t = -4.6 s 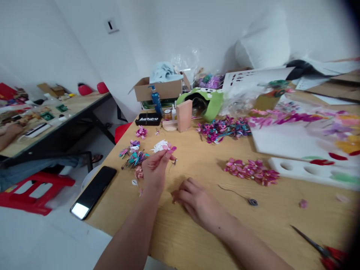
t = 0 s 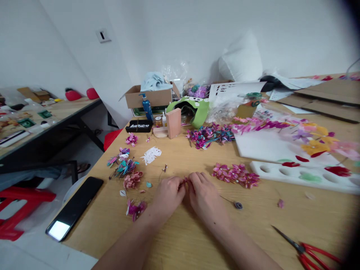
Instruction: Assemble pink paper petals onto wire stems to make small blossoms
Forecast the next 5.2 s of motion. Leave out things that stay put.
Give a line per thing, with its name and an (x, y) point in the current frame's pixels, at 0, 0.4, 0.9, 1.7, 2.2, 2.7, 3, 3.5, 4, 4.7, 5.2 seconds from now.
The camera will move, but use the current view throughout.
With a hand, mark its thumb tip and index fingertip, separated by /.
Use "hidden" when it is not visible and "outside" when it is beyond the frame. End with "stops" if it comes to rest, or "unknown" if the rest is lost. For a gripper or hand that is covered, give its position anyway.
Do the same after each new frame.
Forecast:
pink blossom on wire stem: (186, 179) (186, 179) (183, 175) (188, 175) (187, 176) (188, 178) (184, 175) (188, 195) (152, 176) (133, 168) (140, 163)
left hand: (182, 184)/(185, 191) (181, 182)/(186, 187) (182, 178)/(187, 180) (184, 178)/(190, 183) (182, 184)/(189, 181) (182, 182)/(189, 180) (183, 176)/(185, 184) (185, 196)/(187, 204) (155, 179)/(156, 187) (143, 173)/(139, 177) (145, 168)/(145, 170)
right hand: (191, 183)/(189, 189) (190, 182)/(188, 186) (191, 184)/(189, 180) (192, 183)/(188, 182) (192, 180)/(190, 190) (191, 178)/(192, 190) (204, 167)/(199, 177) (193, 183)/(191, 189) (194, 173)/(190, 181) (210, 171)/(205, 178) (232, 158)/(226, 160)

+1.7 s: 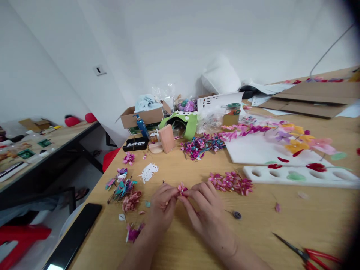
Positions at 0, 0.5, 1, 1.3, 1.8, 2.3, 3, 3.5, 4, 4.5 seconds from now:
pink blossom on wire stem: (182, 190) (182, 191) (184, 192) (179, 190) (183, 210) (145, 195) (127, 189) (135, 183) (116, 185) (122, 185)
left hand: (178, 194)/(185, 197) (178, 199)/(185, 196) (178, 198)/(185, 194) (178, 191)/(181, 200) (180, 212)/(184, 221) (148, 198)/(150, 206) (136, 193)/(134, 198) (139, 188)/(139, 190) (123, 184)/(122, 191) (130, 181)/(130, 190)
right hand: (185, 198)/(182, 197) (186, 194)/(187, 205) (186, 193)/(188, 204) (195, 180)/(193, 190) (184, 198)/(185, 204) (187, 187)/(184, 196) (201, 183)/(198, 190) (216, 168)/(213, 170) (187, 188)/(187, 189) (192, 191)/(192, 194)

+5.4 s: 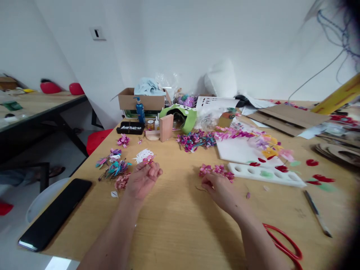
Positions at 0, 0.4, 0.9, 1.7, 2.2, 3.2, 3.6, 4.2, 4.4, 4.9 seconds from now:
pink blossom on wire stem: (147, 160) (157, 162) (166, 163) (171, 167) (172, 170) (176, 174) (177, 175) (178, 175) (178, 175) (173, 175)
small dark thread spool: hidden hidden (180, 189) (189, 181) hidden hidden hidden hidden hidden (187, 185)
left hand: (152, 166)/(152, 167) (159, 168)/(157, 167) (167, 168)/(168, 168) (173, 171)/(173, 171) (175, 173)/(176, 172) (179, 176)/(180, 177) (180, 177)/(181, 180) (182, 177)/(182, 182) (181, 177)/(180, 183) (169, 176)/(174, 177)
right hand: (208, 184)/(205, 188) (204, 185)/(200, 188) (180, 179)/(180, 182) (180, 177)/(181, 181) (181, 178)/(180, 182) (181, 179)/(179, 180) (182, 179)/(181, 183) (182, 179)/(181, 182) (180, 179)/(181, 183) (181, 182)/(177, 177)

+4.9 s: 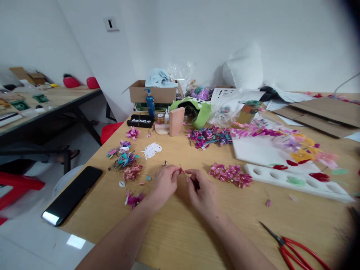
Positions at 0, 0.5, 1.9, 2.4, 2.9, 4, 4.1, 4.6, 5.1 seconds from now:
pink blossom on wire stem: (181, 171) (192, 186) (187, 171) (183, 173) (194, 187) (183, 173) (184, 175) (197, 190) (186, 170)
small dark thread spool: (196, 184) (207, 177) hidden (196, 184) (204, 177) hidden hidden (206, 177) hidden
left hand: (176, 172)/(182, 174) (187, 185)/(192, 193) (184, 172)/(188, 180) (178, 175)/(183, 179) (187, 186)/(191, 196) (178, 173)/(183, 178) (179, 177)/(183, 183) (196, 190)/(194, 199) (185, 172)/(183, 180)
right hand: (188, 179)/(185, 174) (197, 170)/(194, 171) (195, 169)/(193, 173) (187, 180)/(186, 185) (194, 172)/(195, 180) (187, 180)/(185, 187) (187, 180)/(185, 185) (193, 173)/(195, 181) (189, 175)/(189, 184)

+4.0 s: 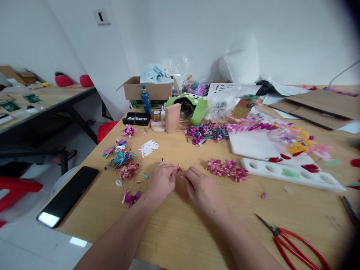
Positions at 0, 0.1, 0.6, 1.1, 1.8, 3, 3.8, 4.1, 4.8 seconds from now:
pink blossom on wire stem: (179, 170) (180, 172) (193, 186) (182, 166) (180, 167) (190, 199) (182, 167) stops
small dark thread spool: hidden hidden (202, 173) hidden hidden (200, 181) hidden hidden (193, 181)
left hand: (175, 170)/(180, 174) (176, 174)/(180, 179) (192, 186)/(190, 195) (181, 169)/(180, 176) (177, 169)/(182, 172) (186, 196)/(189, 205) (183, 170)/(186, 171) stops
right hand: (183, 177)/(182, 183) (184, 176)/(182, 182) (189, 169)/(191, 177) (185, 171)/(185, 180) (181, 177)/(177, 179) (185, 182)/(189, 191) (185, 168)/(184, 176) (185, 170)/(185, 176) (182, 174)/(181, 179)

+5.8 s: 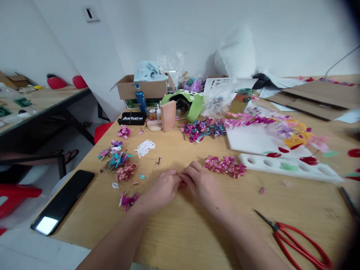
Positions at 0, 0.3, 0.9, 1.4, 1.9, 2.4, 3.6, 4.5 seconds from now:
pink blossom on wire stem: (183, 183) (192, 195) (176, 159) (181, 170) (193, 199) (177, 162) (184, 167) (184, 165)
left hand: (178, 181)/(186, 189) (186, 192)/(192, 201) (175, 165)/(175, 165) (174, 174)/(182, 175) (188, 194)/(189, 195) (178, 166)/(176, 167) (181, 169)/(181, 168) (180, 168)/(178, 169)
right hand: (185, 174)/(182, 180) (186, 174)/(187, 177) (179, 172)/(182, 182) (180, 180)/(178, 181) (187, 178)/(191, 186) (178, 172)/(176, 174) (180, 169)/(181, 173) (182, 168)/(181, 172)

